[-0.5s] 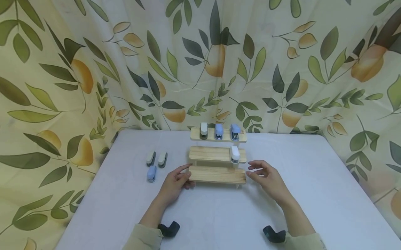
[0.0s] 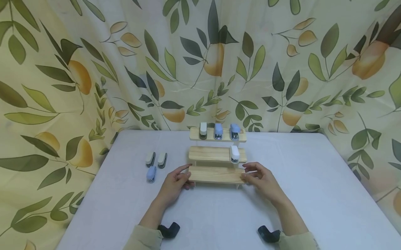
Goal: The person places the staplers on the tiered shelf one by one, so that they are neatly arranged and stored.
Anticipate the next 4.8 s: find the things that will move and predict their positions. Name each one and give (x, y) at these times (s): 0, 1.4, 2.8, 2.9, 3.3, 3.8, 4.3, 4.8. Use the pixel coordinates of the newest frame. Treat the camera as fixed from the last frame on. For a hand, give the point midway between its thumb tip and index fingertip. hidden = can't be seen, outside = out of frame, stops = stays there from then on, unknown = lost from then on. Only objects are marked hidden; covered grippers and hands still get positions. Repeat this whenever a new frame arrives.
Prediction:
left hand: (198, 168) (194, 168) (172, 159) (172, 159) (172, 159) (171, 160) (175, 158) (177, 155)

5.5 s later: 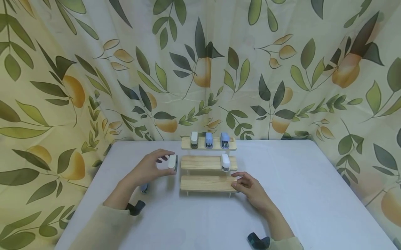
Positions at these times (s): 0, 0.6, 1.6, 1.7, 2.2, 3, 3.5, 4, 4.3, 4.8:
pale green mini stapler: (173, 162) (189, 163) (206, 161) stops
left hand: (183, 163) (199, 164) (215, 160) (216, 160) (216, 159) (216, 159) (215, 159) (200, 164) (187, 168) (165, 176)

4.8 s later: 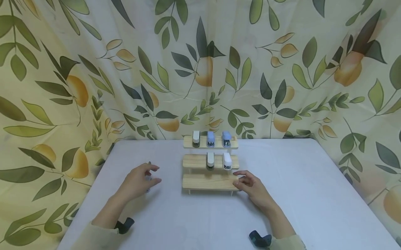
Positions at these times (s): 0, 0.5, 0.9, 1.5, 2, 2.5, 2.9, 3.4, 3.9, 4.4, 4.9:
blue mini stapler: (146, 182) (147, 182) (146, 182) (147, 182) (149, 182) (149, 179) (152, 175) (161, 168) (173, 162) (184, 161) (190, 160)
left hand: (167, 175) (156, 179) (156, 182) (156, 182) (158, 182) (159, 180) (162, 174) (172, 168) (183, 163) (194, 162) (201, 159)

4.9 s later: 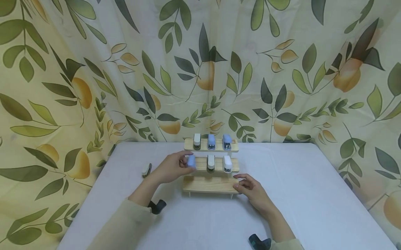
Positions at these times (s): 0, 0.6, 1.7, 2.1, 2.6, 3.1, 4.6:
left hand: (201, 161) (204, 161) (200, 161) (191, 165) (173, 169) (157, 168) (155, 167)

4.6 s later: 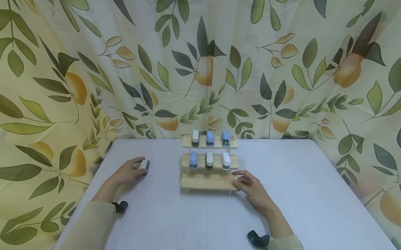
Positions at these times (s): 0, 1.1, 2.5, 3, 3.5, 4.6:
pale green mini stapler: (144, 166) (149, 168) (183, 178) (198, 181) (208, 181) (208, 179)
left hand: (153, 164) (158, 167) (193, 178) (209, 180) (219, 180) (217, 177)

